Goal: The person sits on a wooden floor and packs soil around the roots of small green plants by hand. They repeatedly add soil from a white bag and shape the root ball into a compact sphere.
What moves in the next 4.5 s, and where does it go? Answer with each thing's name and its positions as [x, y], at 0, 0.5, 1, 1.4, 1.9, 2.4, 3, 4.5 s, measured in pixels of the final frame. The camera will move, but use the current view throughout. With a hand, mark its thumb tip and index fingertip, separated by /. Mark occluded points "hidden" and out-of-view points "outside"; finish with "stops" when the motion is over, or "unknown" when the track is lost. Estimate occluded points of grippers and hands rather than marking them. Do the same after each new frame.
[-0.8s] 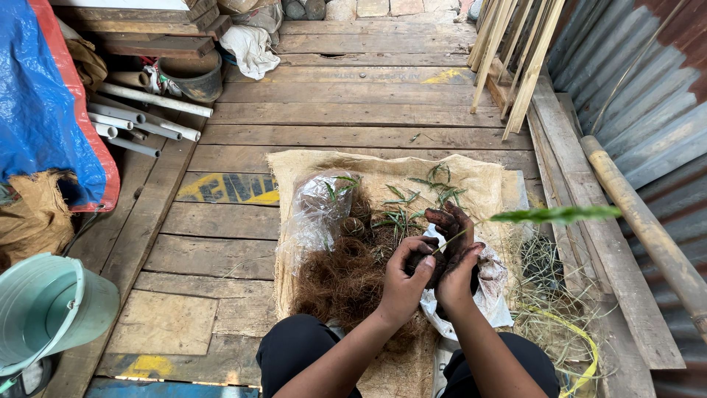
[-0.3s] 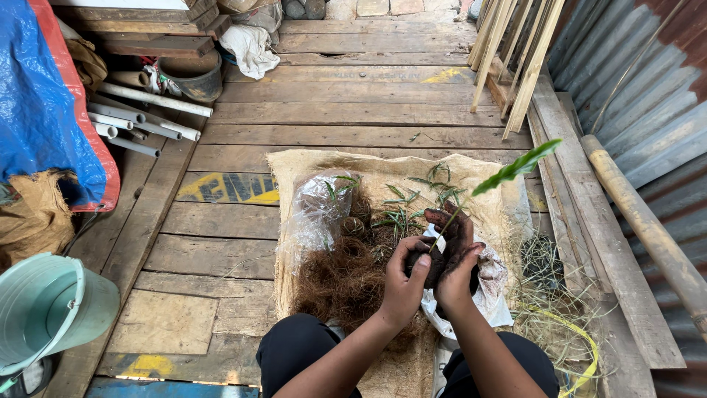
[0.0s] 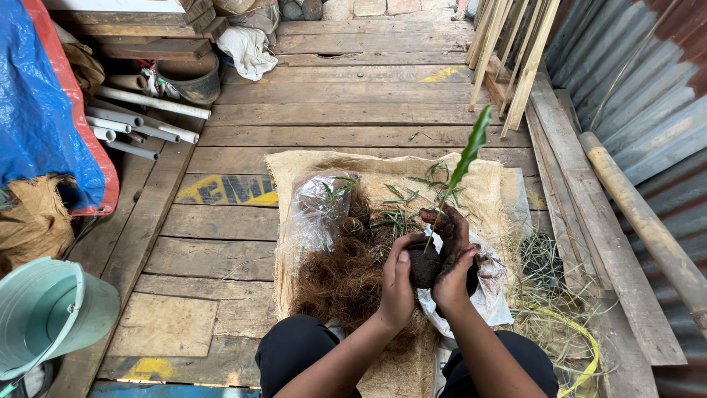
green seedling with dark soil ball: [424, 264] [426, 266] [416, 264] [406, 252] [409, 249] [384, 250] [397, 252] [406, 244]
left hand: [407, 253]/[422, 239] [412, 257]/[425, 249] [430, 263]/[427, 252] [405, 245]/[405, 231] [387, 264]/[391, 214] [319, 242]/[344, 212] [358, 248]/[378, 211] [376, 235]/[401, 221]
right hand: [479, 247]/[450, 208] [472, 247]/[444, 209] [469, 251]/[439, 211] [458, 236]/[427, 209] [436, 239]/[407, 226] [380, 258]/[394, 231] [424, 250]/[412, 218] [410, 239]/[415, 223]

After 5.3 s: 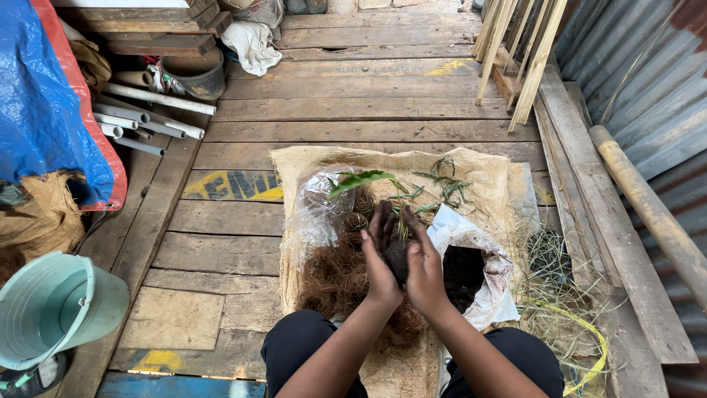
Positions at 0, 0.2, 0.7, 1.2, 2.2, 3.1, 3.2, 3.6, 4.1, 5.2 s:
green seedling with dark soil ball: [399, 256] [396, 259] [397, 252] [402, 256] [409, 250] [404, 252] [398, 248] [414, 254] [388, 238] [407, 240]
left hand: [364, 232]/[383, 207] [333, 229]/[358, 202] [350, 229]/[398, 214] [351, 225]/[395, 210] [389, 232]/[413, 222] [387, 229]/[398, 232] [380, 223]/[391, 223] [414, 241]/[411, 235] [381, 226]/[379, 222] [423, 248]/[409, 213]
right hand: [411, 237]/[402, 215] [388, 254]/[388, 240] [394, 246]/[389, 236] [392, 250]/[388, 241] [436, 238]/[424, 209] [458, 224]/[437, 205] [450, 226]/[428, 208] [461, 229]/[429, 206] [452, 221]/[415, 205] [434, 223]/[406, 227]

